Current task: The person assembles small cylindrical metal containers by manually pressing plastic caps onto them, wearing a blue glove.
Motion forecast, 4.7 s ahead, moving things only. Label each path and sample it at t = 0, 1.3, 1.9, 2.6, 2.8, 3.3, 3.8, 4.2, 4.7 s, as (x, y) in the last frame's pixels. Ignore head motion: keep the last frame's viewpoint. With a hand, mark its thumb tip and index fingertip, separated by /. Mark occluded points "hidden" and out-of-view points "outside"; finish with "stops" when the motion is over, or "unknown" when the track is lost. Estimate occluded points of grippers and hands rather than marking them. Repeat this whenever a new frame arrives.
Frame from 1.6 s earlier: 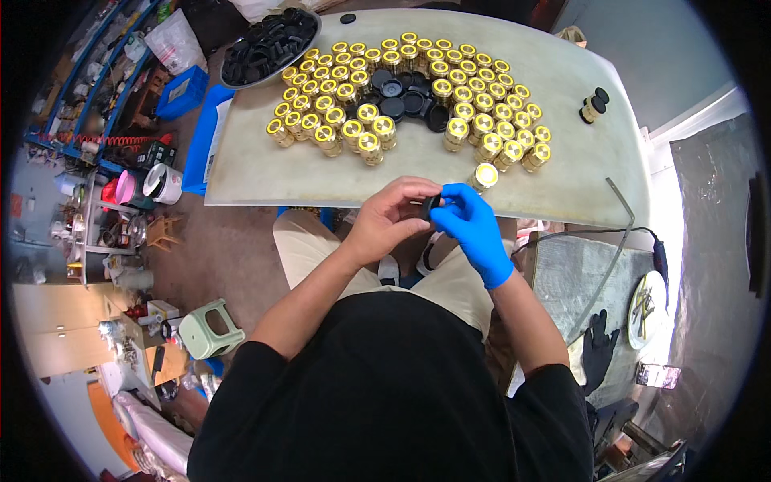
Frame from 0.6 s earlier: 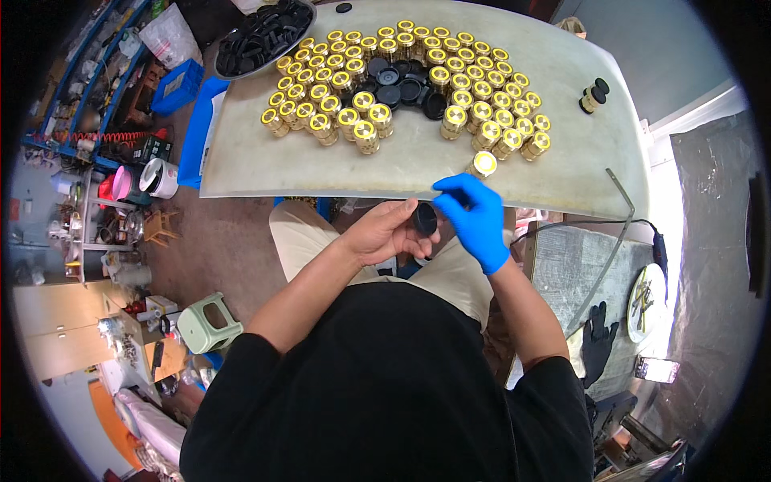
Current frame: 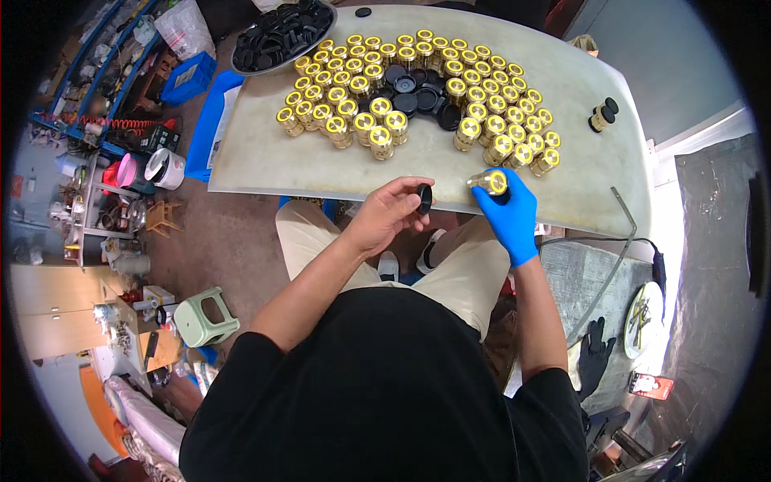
brass cylindrical container: (487, 182) (453, 208) (452, 220) (451, 207) (453, 207) (473, 191) (478, 189) (466, 189) (461, 195)
black plastic cap: (424, 199) (433, 204) (435, 217) (429, 204) (433, 205) (454, 182) (478, 183) (485, 195) (480, 202)
left hand: (417, 195)/(430, 183) (428, 221)/(440, 192) (431, 232)/(446, 201) (428, 205)/(428, 186) (429, 218)/(438, 195) (444, 168)/(447, 148) (408, 111)/(402, 93) (432, 199)/(440, 170) (436, 201)/(445, 175)
right hand: (477, 187)/(494, 171) (451, 209)/(445, 202) (456, 206)/(442, 211) (445, 213)/(447, 195) (446, 215)/(448, 198) (462, 199)/(471, 174) (470, 197)/(485, 163) (460, 199)/(470, 179) (454, 208)/(462, 184)

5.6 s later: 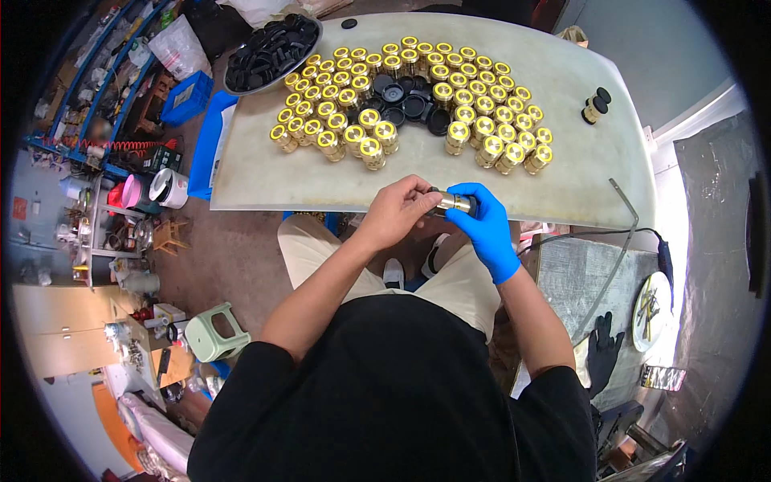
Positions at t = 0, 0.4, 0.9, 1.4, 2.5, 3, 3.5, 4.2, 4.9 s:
brass cylindrical container: (454, 202) (452, 203) (457, 202) (455, 204) (578, 161) stops
brass cylindrical container: (537, 159) (537, 159) (537, 159) (537, 159) (540, 159) (502, 183) (467, 193) (486, 181) (490, 182)
black plastic cap: (434, 199) (431, 199) (434, 198) (434, 201) (586, 155) stops
black plastic cap: hidden hidden hidden hidden hidden (437, 175) (443, 188) (407, 199) outside
left hand: (436, 201)/(434, 193) (433, 212)/(436, 195) (429, 214)/(433, 198) (429, 212)/(433, 207) (434, 177)/(432, 154) (431, 205)/(433, 180) (439, 203)/(446, 175) (408, 213)/(414, 185) (564, 18)/(553, 1)
right hand: (449, 210)/(452, 192) (450, 210)/(452, 194) (452, 210)/(455, 190) (451, 210)/(454, 191) (531, 172)/(548, 156) (488, 190)/(504, 178) (463, 203)/(466, 179) (479, 190)/(491, 159) (475, 193)/(487, 165)

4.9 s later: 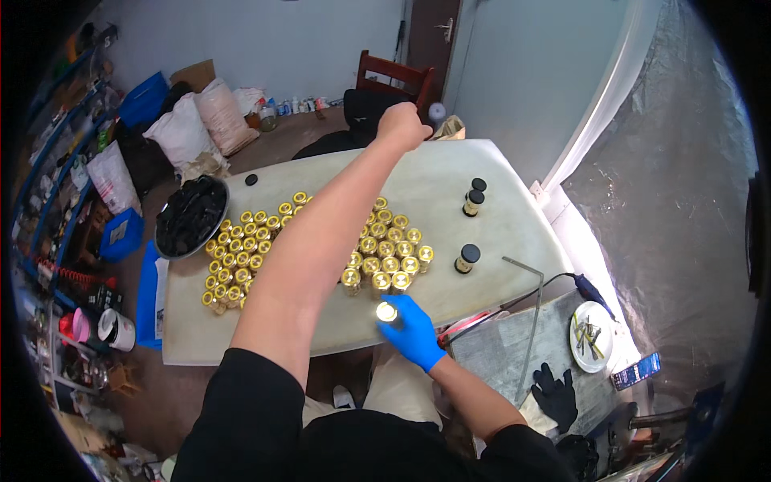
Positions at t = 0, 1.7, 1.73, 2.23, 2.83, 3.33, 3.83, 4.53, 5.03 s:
brass cylindrical container: (387, 313) (384, 317) (383, 317) (378, 319) (374, 326) (372, 325) (363, 337) (370, 334) (370, 332)
black plastic cap: hidden (337, 274) (335, 275) (345, 320) (359, 324) (358, 322) (353, 333) stops
left hand: (427, 139)/(417, 125) (335, 299)/(339, 282) (340, 306)/(345, 286) (348, 336)/(344, 310) (358, 333)/(357, 310) (356, 332)/(357, 311) (348, 325)/(358, 326) (354, 337)/(355, 327) (352, 338)/(350, 313)
right hand: (381, 322)/(385, 297) (380, 323)/(386, 300) (379, 323)/(386, 301) (380, 327)/(381, 303) (376, 334)/(375, 310) (375, 331)/(375, 311) (373, 339)/(368, 321) (373, 326)/(368, 322) (372, 329)/(368, 320)

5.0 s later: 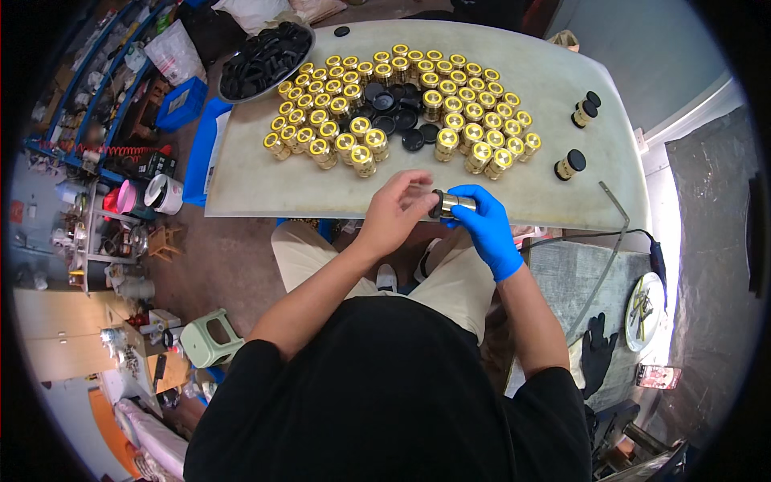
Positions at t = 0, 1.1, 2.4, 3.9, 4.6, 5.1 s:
brass cylindrical container: (457, 205) (468, 197) (447, 201) (448, 209) (444, 213) (444, 225)
black plastic cap: (436, 204) (467, 192) (468, 206) (467, 214) (465, 212) hidden
black plastic cap: hidden (423, 131) (425, 199) (427, 204) (425, 210) (429, 225)
left hand: (432, 207)/(437, 177) (420, 159)/(427, 131) (422, 212)/(427, 185) (425, 222)/(433, 197) (428, 225)/(428, 200) (429, 226)/(438, 208)
right hand: (454, 204)/(450, 193) (464, 206)/(474, 170) (445, 214)/(451, 189) (442, 219)/(448, 195) (443, 215)/(441, 204) (446, 223)/(444, 211)

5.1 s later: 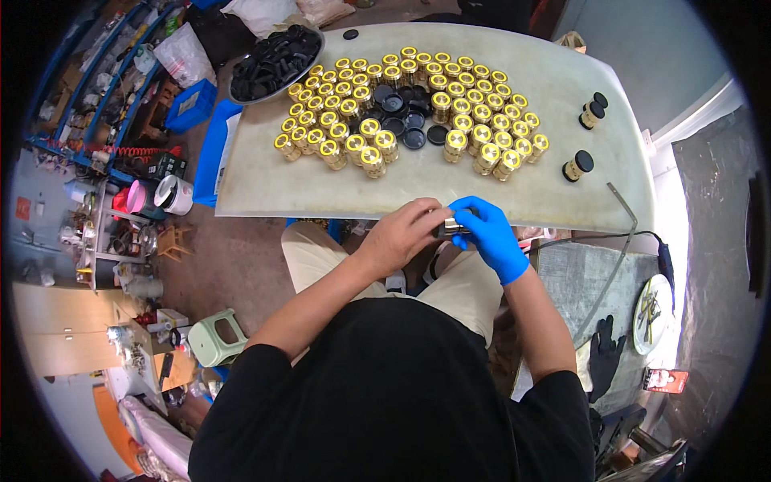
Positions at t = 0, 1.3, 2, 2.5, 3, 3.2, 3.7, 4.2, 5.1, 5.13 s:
brass cylindrical container: (576, 167) (576, 167) (576, 167) (576, 167) (576, 167) (576, 167) (576, 167) (576, 162) (589, 110) (589, 110)
brass cylindrical container: (453, 225) (571, 187) (546, 178) (530, 172) (529, 193) (509, 208) (552, 193) (568, 179) (599, 127) (599, 127)
black plastic cap: (584, 161) (584, 161) (584, 161) (584, 161) (584, 161) (584, 161) (584, 161) (581, 157) (594, 104) (594, 104)
black plastic cap: hidden (582, 177) (556, 190) (536, 160) (541, 191) (524, 206) hidden hidden hidden hidden
black plastic cap: (437, 225) (556, 200) (538, 167) (523, 185) (515, 194) (493, 212) (549, 183) (569, 175) (605, 120) (605, 120)
black plastic cap: (413, 139) (402, 144) (403, 150) (404, 154) (402, 155) (401, 155) (401, 155) (405, 156) (405, 163) (405, 163)
black plastic cap: (437, 135) (429, 141) (430, 148) (431, 153) (430, 155) (429, 156) (429, 157) (431, 158) (432, 169) (432, 170)
left hand: (437, 227)/(447, 209) (431, 177)/(434, 151) unknown
right hand: (455, 224)/(452, 212) (562, 180)/(588, 161) (581, 180)/(584, 184) (514, 183)/(548, 158) (528, 182)/(546, 170) (505, 213)/(521, 178) (535, 190)/(554, 175) (549, 178)/(596, 168) (552, 154)/(558, 141) (547, 156)/(554, 139)

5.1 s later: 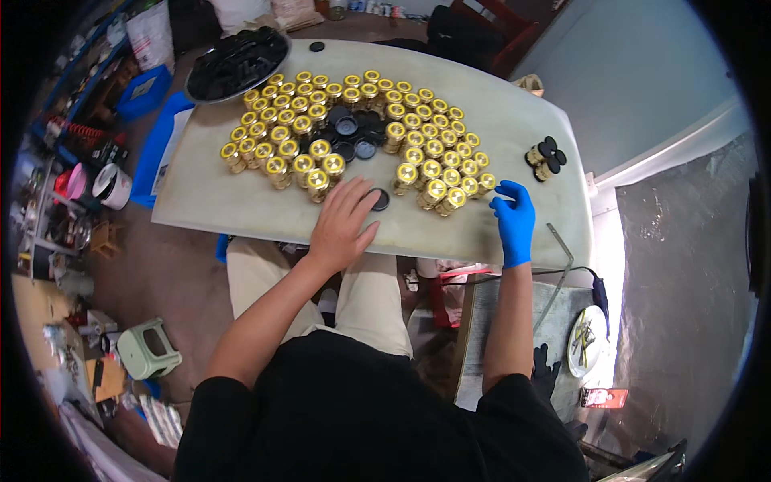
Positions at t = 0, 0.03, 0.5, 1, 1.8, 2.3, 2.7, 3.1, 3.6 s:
brass cylindrical container: (483, 184) (483, 184) (488, 191) (488, 202) (491, 185) (491, 191) (502, 194) (423, 223) (411, 233)
black plastic cap: (352, 190) (352, 190) (352, 194) (352, 194) (352, 194) (352, 194) (352, 194) (351, 184) (353, 220)
left hand: (374, 223)/(378, 193) (374, 223)/(377, 192) (357, 299)/(358, 291) (337, 332)/(333, 330) (263, 258)/(244, 238) (213, 272)/(209, 255) (292, 282)/(262, 253) (365, 211)/(364, 181) (351, 235)/(349, 221)
right hand: (498, 194)/(504, 181) (492, 195)/(501, 179) (475, 199)/(487, 184) (477, 219)/(489, 204) (488, 179)/(493, 174) (485, 184)/(494, 180) (498, 192)/(506, 185) (415, 233)/(427, 209) (405, 251)/(415, 226)

